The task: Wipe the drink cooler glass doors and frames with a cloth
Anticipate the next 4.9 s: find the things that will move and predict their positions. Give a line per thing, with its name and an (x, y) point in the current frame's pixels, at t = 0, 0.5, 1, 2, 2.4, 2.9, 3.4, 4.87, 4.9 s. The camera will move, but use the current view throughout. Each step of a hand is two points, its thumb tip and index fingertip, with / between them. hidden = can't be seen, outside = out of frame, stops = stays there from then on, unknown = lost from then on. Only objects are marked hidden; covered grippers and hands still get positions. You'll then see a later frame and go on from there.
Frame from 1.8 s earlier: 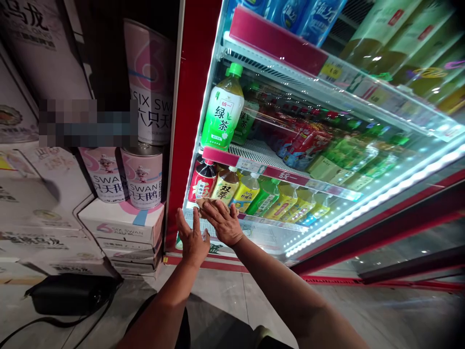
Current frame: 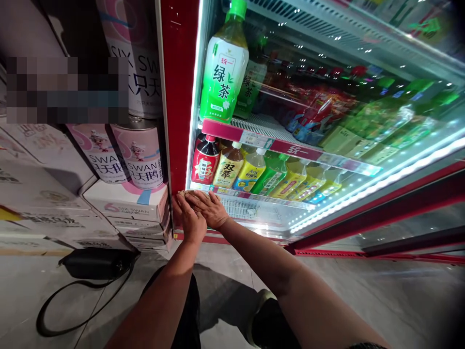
small beige cloth: (187, 197) (192, 197) (209, 202) (230, 199) (238, 205) (254, 203) (259, 207) (311, 207) (311, 208)
left hand: (196, 209)/(178, 193) (199, 205)/(179, 195) (202, 201)/(184, 193) (208, 201)/(186, 192) (210, 203)/(188, 190) (212, 203)/(188, 191) (216, 204)/(190, 190) stops
right hand: (196, 211)/(185, 200) (206, 208)/(193, 200) (219, 211)/(209, 205) (241, 208)/(231, 203) (251, 213)/(239, 210) (265, 212)/(255, 208) (270, 215)/(261, 210) (304, 206)/(326, 207) (306, 206)/(328, 207)

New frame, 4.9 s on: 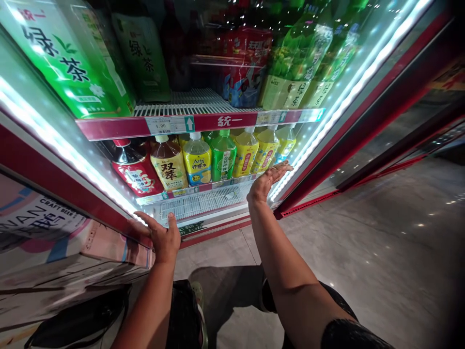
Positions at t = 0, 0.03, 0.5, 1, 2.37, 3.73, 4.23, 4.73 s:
small beige cloth: (272, 175) (272, 176) (276, 181) (284, 182) (284, 179) (266, 192) (253, 191) (248, 188)
right hand: (266, 176)/(285, 170) (267, 176)/(286, 170) (279, 175)/(296, 171) (290, 176)/(298, 172) (276, 166)/(278, 166) (252, 175)/(257, 174) (246, 179)/(254, 177) (245, 183)/(257, 180)

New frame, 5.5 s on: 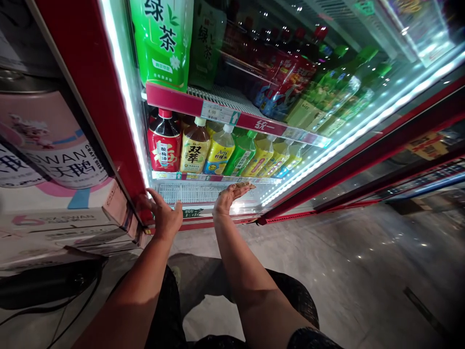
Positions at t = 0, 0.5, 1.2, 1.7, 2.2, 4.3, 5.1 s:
small beige cloth: (240, 189) (231, 188) (208, 196) (201, 197) (190, 195) (150, 197) (157, 201)
right hand: (235, 186)/(251, 182) (219, 195)/(230, 186) (221, 200)/(208, 198) (213, 201)/(200, 199) (204, 200)/(190, 196) (165, 208)/(149, 203) (168, 212)/(152, 207)

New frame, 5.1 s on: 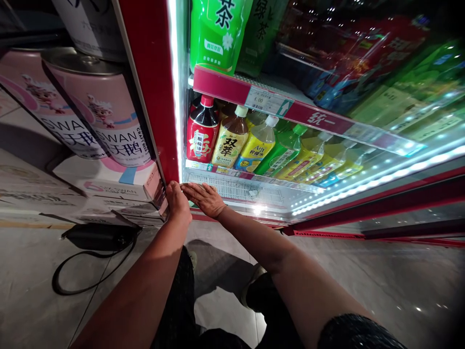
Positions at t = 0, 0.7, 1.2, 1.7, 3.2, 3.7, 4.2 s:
small beige cloth: (186, 189) (199, 192) (217, 198) (225, 201) (251, 200) (259, 204) (280, 202)
right hand: (194, 201)/(182, 193) (210, 202)/(199, 196) (226, 205)/(217, 201) (234, 207)/(225, 203) (263, 207)/(253, 204) (269, 210)/(260, 206) (272, 207)/(279, 196)

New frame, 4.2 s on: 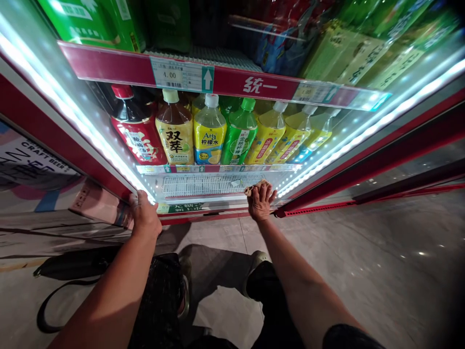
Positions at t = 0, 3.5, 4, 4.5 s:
small beige cloth: (257, 189) (268, 198) (259, 202) (249, 206)
left hand: (140, 191)/(142, 189) (210, 206)/(224, 191) (208, 208)/(222, 192) (204, 210)/(220, 194)
right hand: (249, 195)/(254, 183) (277, 193)/(265, 190) unknown

